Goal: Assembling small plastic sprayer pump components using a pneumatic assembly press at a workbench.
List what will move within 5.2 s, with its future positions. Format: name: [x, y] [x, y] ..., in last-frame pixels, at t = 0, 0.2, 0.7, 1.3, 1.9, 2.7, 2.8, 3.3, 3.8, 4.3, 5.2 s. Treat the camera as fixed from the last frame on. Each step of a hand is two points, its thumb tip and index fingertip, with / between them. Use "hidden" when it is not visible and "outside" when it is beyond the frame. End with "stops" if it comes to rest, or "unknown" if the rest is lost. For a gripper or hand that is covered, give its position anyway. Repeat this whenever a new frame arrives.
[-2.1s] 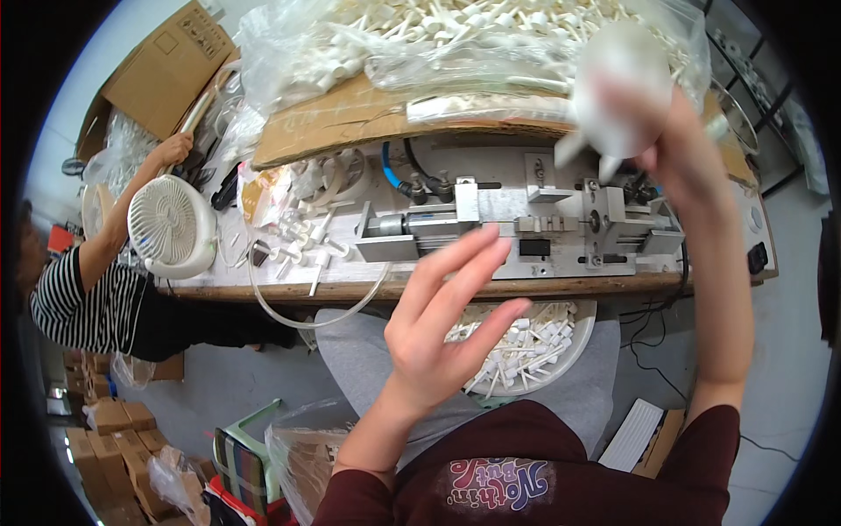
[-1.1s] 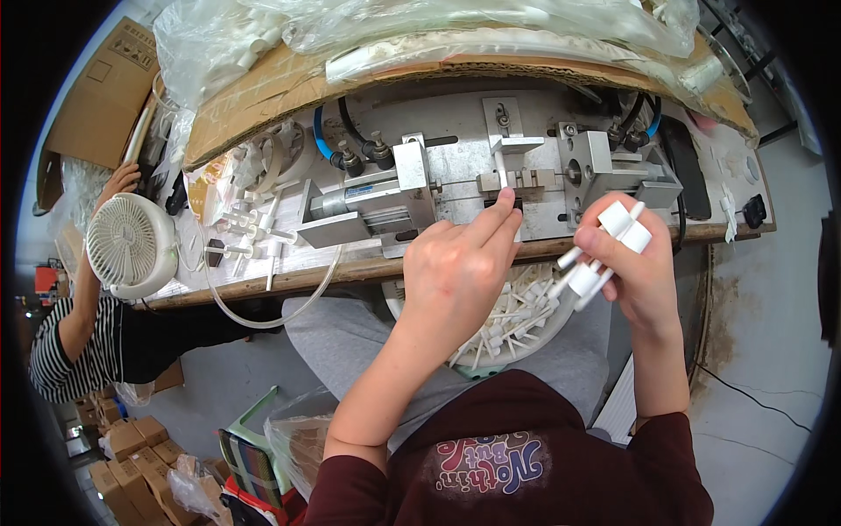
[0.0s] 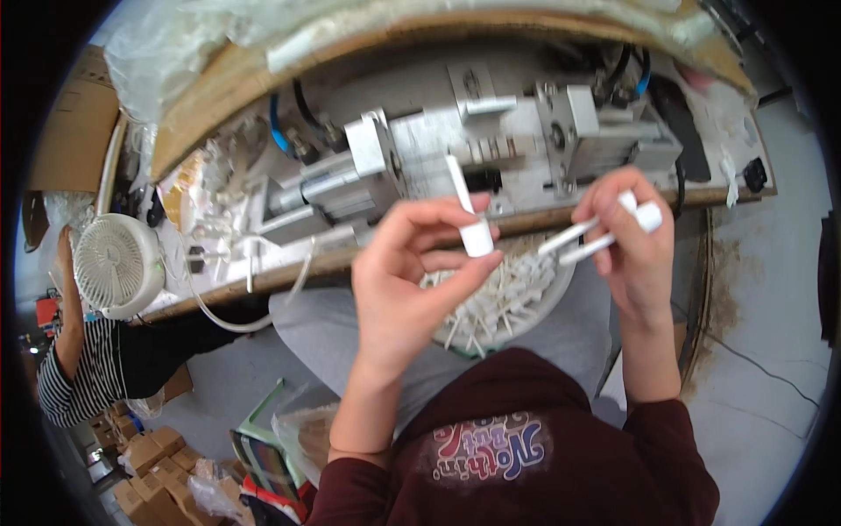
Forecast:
white plastic cap with stem: [468, 210] [427, 239] [419, 287] [512, 236] [490, 281] [416, 304] [419, 304] [459, 333] [460, 415] [457, 423] [469, 430]
white plastic cap with stem: [589, 224] [571, 219] [511, 266] [473, 138] [485, 206] hidden hidden hidden hidden hidden hidden
white plastic cap with stem: [618, 234] [610, 225] [558, 279] [639, 226] [521, 162] [499, 164] [499, 164] hidden hidden hidden hidden
white plastic cap with stem: hidden hidden hidden hidden hidden hidden hidden [500, 308] [511, 375] [513, 348] [519, 343]
left hand: [485, 257]/[468, 217] [445, 253]/[429, 213] [508, 289]/[489, 231] [468, 222]/[487, 189] [480, 274]/[487, 243] [423, 312]/[421, 293] [427, 313]/[423, 294] [489, 337]/[488, 300] [504, 407]/[513, 387] [500, 391]/[503, 371] [501, 392]/[508, 371]
right hand: [597, 197]/[598, 198] [574, 203]/[575, 178] [485, 269]/[492, 197] [586, 287]/[618, 185] [527, 222]/[522, 195] [472, 299]/[480, 289] [468, 294]/[474, 285] [502, 305]/[499, 305] [554, 265]/[535, 266] [544, 282]/[527, 293] [529, 316]/[516, 310]

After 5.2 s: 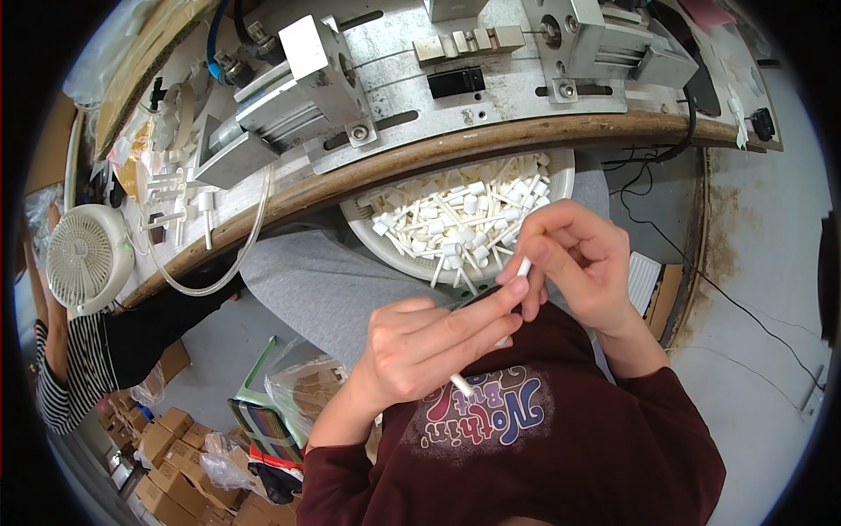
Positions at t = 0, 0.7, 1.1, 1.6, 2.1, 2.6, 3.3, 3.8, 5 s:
white plastic cap with stem: [463, 385] [494, 150] [656, 109] [745, 104] hidden hidden hidden hidden hidden
white plastic cap with stem: [519, 279] [446, 38] [460, 74] hidden hidden hidden hidden hidden hidden
left hand: [498, 337]/[505, 313] [465, 139]/[467, 99] [534, 213]/[542, 122] [507, 246]/[396, 117] [403, 243]/[396, 204] [380, 240]/[370, 223] [426, 276]/[426, 268] [455, 275]/[448, 275] outside
right hand: [529, 245]/[512, 237] [531, 220]/[525, 195] [524, 257]/[540, 217] [752, 104]/[751, 104] [726, 111]/[741, 95] [446, 292]/[430, 288] [458, 224]/[448, 217] [481, 248]/[459, 234] unknown

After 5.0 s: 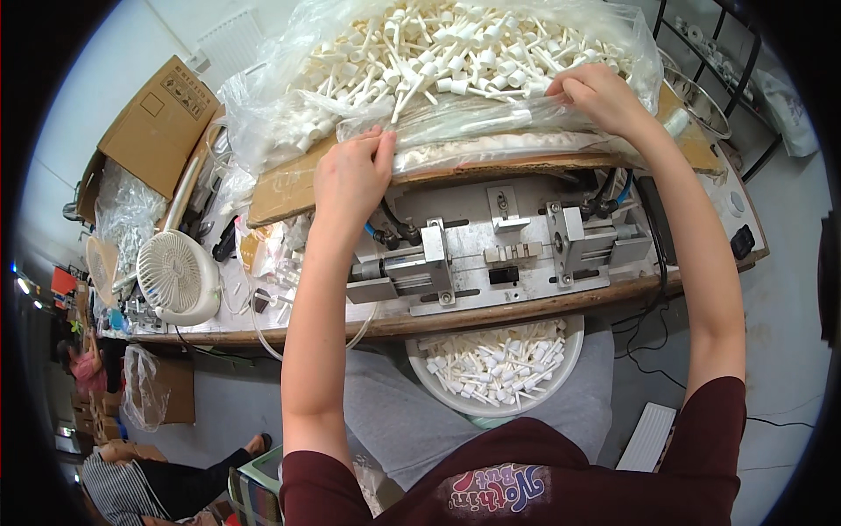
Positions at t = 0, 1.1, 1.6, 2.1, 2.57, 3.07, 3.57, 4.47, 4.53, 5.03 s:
white plastic cap with stem: hidden hidden hidden [491, 156] [481, 249] [491, 277] [501, 245] [504, 264] [504, 264] hidden
white plastic cap with stem: hidden hidden hidden hidden hidden hidden hidden [551, 259] [530, 266] [507, 269]
white plastic cap with stem: hidden hidden hidden hidden hidden hidden hidden [575, 259] [554, 272] [583, 276]
left hand: [394, 136]/[381, 146] [543, 130]/[507, 117] [532, 136]/[508, 124] [515, 204]/[504, 181] [508, 294]/[499, 267] [506, 319]/[507, 290] [509, 304]/[510, 281] [533, 323]/[536, 288] [534, 327]/[536, 292] [508, 311]/[515, 285]
right hand: [568, 87]/[553, 90] [553, 68]/[553, 58] [558, 107]/[557, 93] [543, 98]/[545, 87] [551, 88]/[541, 69] [550, 107]/[534, 81] [570, 94]/[561, 66] [558, 268]/[550, 236] [544, 286]/[537, 254] [565, 290]/[559, 291]

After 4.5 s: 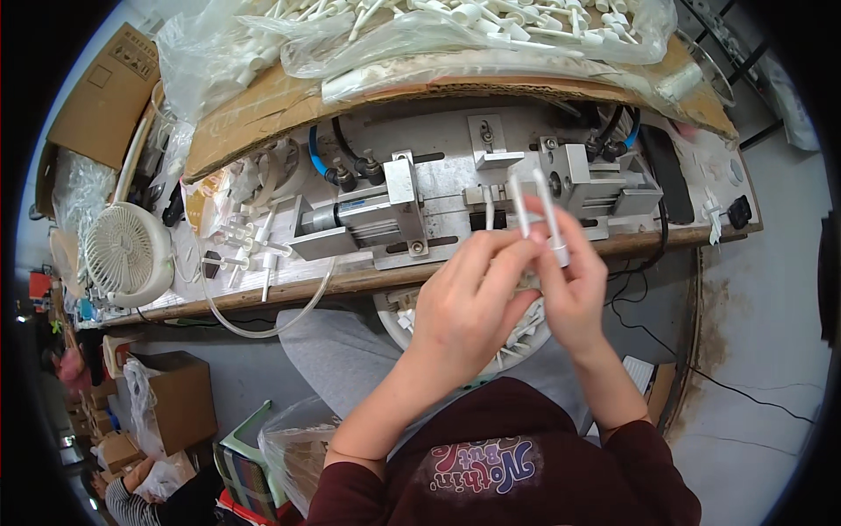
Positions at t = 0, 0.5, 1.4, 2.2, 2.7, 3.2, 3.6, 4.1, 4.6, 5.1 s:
white plastic cap with stem: [522, 213] [492, 215] [490, 196] hidden hidden hidden hidden hidden hidden hidden
white plastic cap with stem: [551, 221] [584, 228] [581, 246] [485, 182] [484, 183] hidden hidden hidden hidden hidden
left hand: [525, 287]/[531, 246] [492, 266]/[502, 235] [517, 284]/[526, 234] [495, 258]/[498, 232] [492, 257]/[492, 231] [502, 362]/[505, 327] [511, 396]/[518, 338] [516, 389]/[524, 335] [508, 370]/[516, 331] [528, 279]/[518, 242]
right hand: [538, 238]/[529, 199] [562, 244]/[553, 244] [566, 265]/[561, 243] [556, 308]/[545, 295] [599, 240]/[584, 227] [498, 29]/outside [464, 15]/outside [486, 18]/[489, 1] outside [518, 254]/[493, 222]

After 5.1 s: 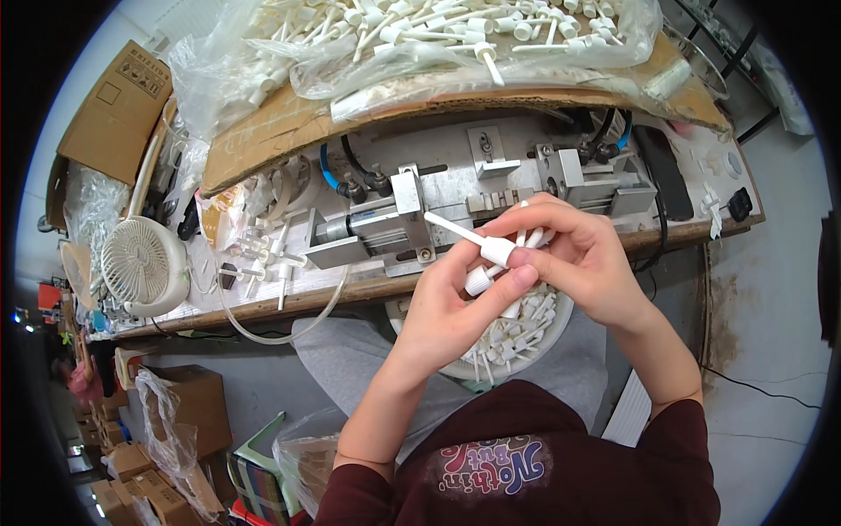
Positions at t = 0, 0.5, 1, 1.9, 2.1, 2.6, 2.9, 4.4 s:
white plastic cap with stem: [476, 239] [512, 216] [488, 195] hidden hidden hidden hidden hidden
white plastic cap with stem: hidden [458, 291] [447, 298] [493, 252] [491, 230] [486, 193] [490, 222] hidden
white plastic cap with stem: hidden [431, 264] [415, 271] [462, 292] [459, 291] [452, 291] [448, 292] [491, 228]
white plastic cap with stem: hidden [464, 249] [454, 255] [458, 268] [454, 277] [447, 272] [434, 272] [448, 253]
left hand: [527, 279]/[518, 245] [453, 274]/[465, 257] [424, 277]/[443, 252] [438, 286]/[456, 251] [453, 300]/[451, 254] [451, 302]/[440, 254] [447, 298]/[430, 251] [463, 305]/[452, 266]
right hand: [516, 255]/[492, 226] [528, 258]/[517, 232] [508, 269]/[500, 240] [504, 308]/[503, 276] [510, 273]/[505, 249] [509, 266]/[503, 246] [496, 321]/[488, 294] [510, 129]/[505, 101]

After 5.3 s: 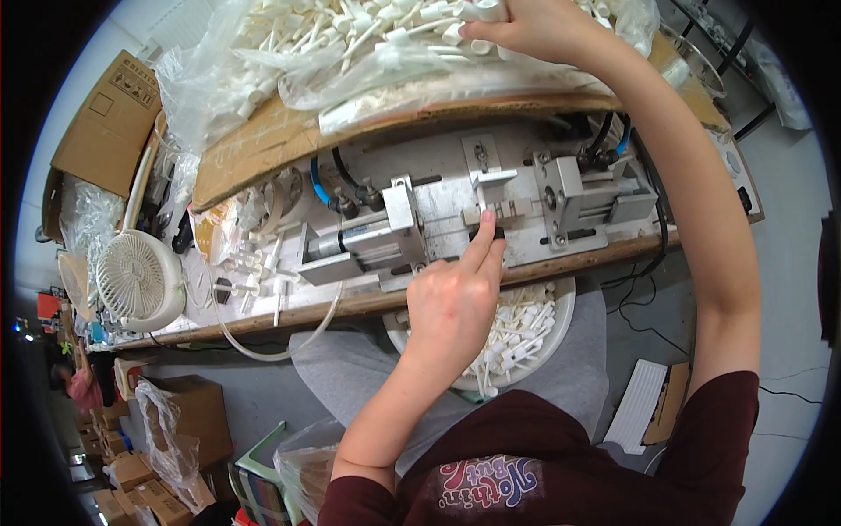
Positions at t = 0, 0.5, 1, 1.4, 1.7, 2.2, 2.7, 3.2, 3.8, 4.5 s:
white plastic cap with stem: hidden hidden [501, 290] [468, 256] [483, 215] [480, 203] [483, 283] hidden hidden hidden
white plastic cap with stem: hidden hidden [476, 241] [511, 246] [524, 263] [541, 259] [535, 318] [482, 206] [486, 237] hidden
white plastic cap with stem: hidden hidden [540, 315] [582, 276] [597, 253] [615, 248] [601, 255] [613, 264] [555, 288] [484, 208]
white plastic cap with stem: hidden hidden hidden hidden [609, 270] [620, 266] [606, 277] [618, 285] [576, 333] [592, 247]
left hand: [495, 275]/[494, 251] [497, 278]/[494, 253] [523, 322]/[503, 283] [503, 309]/[495, 271] [488, 282]/[492, 256] [492, 275]/[495, 248] [522, 357]/[536, 321] [494, 281]/[495, 253] [547, 337]/[542, 299] [493, 275]/[496, 248]
right hand: [475, 30]/[482, 18] [538, 6]/outside [511, 298]/[489, 257] [542, 264]/[539, 241] [559, 251]/[550, 226] [580, 244]/[571, 220] [574, 261]/[560, 241] [581, 249]/[578, 231] [554, 288]/[548, 248] [567, 276]/[570, 221]

